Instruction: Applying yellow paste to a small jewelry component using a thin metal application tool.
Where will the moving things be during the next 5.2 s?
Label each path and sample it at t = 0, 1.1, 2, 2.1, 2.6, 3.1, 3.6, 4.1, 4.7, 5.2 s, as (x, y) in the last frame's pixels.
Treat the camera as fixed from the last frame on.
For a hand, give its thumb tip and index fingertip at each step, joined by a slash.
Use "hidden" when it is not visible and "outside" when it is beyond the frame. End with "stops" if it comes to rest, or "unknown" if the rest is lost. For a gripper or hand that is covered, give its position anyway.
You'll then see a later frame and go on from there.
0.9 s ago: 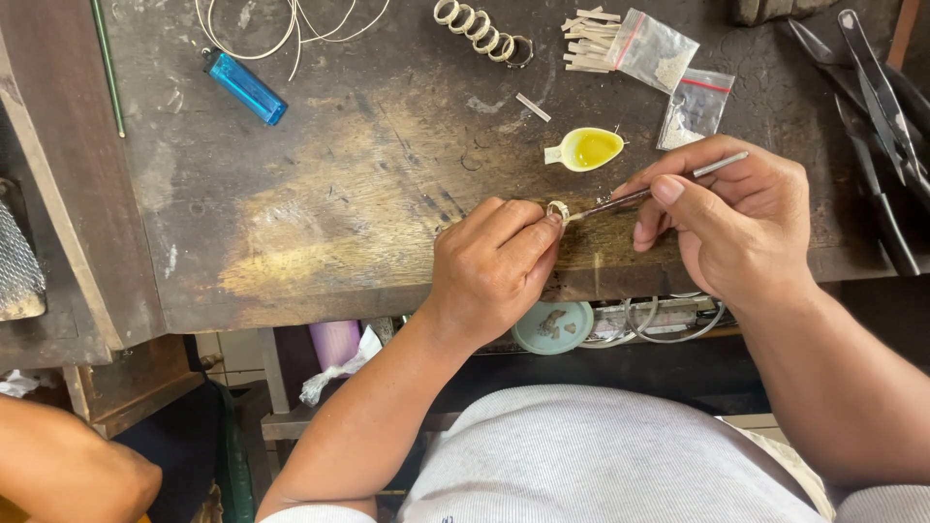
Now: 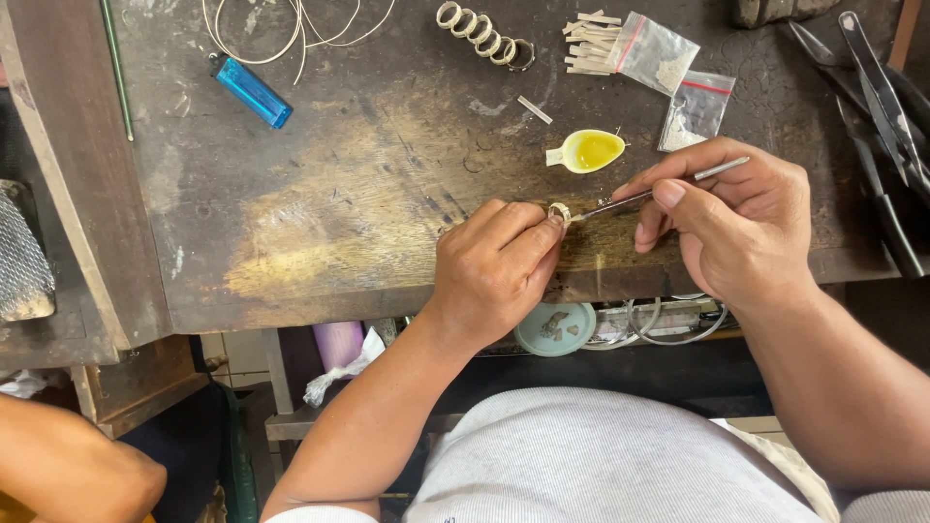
small silver ring: (559, 215) (560, 212) (574, 233) (574, 239) (565, 245) (564, 246) (558, 240) (562, 217) stops
thin brush-like applicator with metal end: (661, 189) (691, 138) (682, 183) (678, 186) (658, 200) (654, 202) (676, 188) (670, 187) (661, 189) (660, 191)
right hand: (653, 181)/(643, 199) (680, 127)/(681, 139) (690, 165)/(683, 179) (683, 169)/(673, 185) (661, 184)/(658, 199) (656, 188)/(652, 202) (684, 174)/(673, 185) (672, 175)/(665, 185) (661, 177)/(652, 186) (660, 177)/(653, 190)

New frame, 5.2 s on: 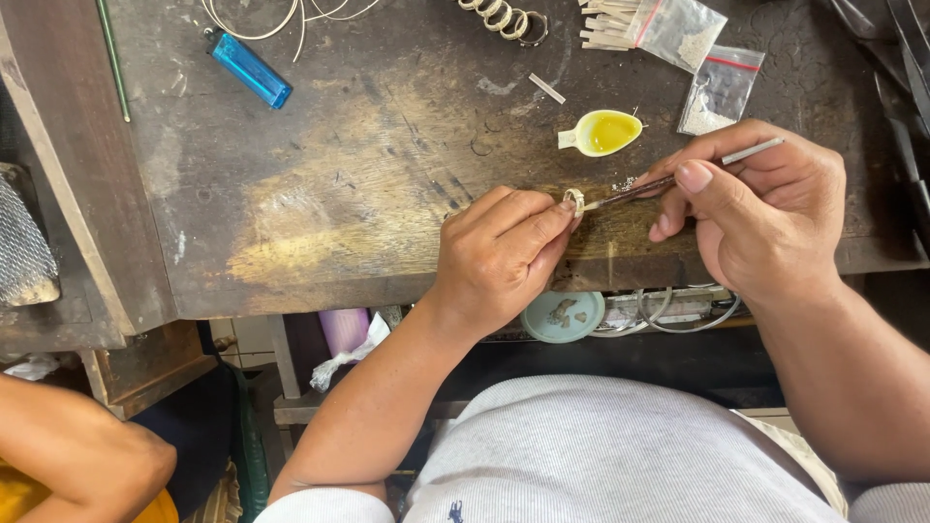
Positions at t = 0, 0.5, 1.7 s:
small silver ring: (574, 202) (573, 203) (508, 180)
left hand: (572, 212)/(571, 214) (572, 211)/(569, 215) (510, 204)/(501, 187)

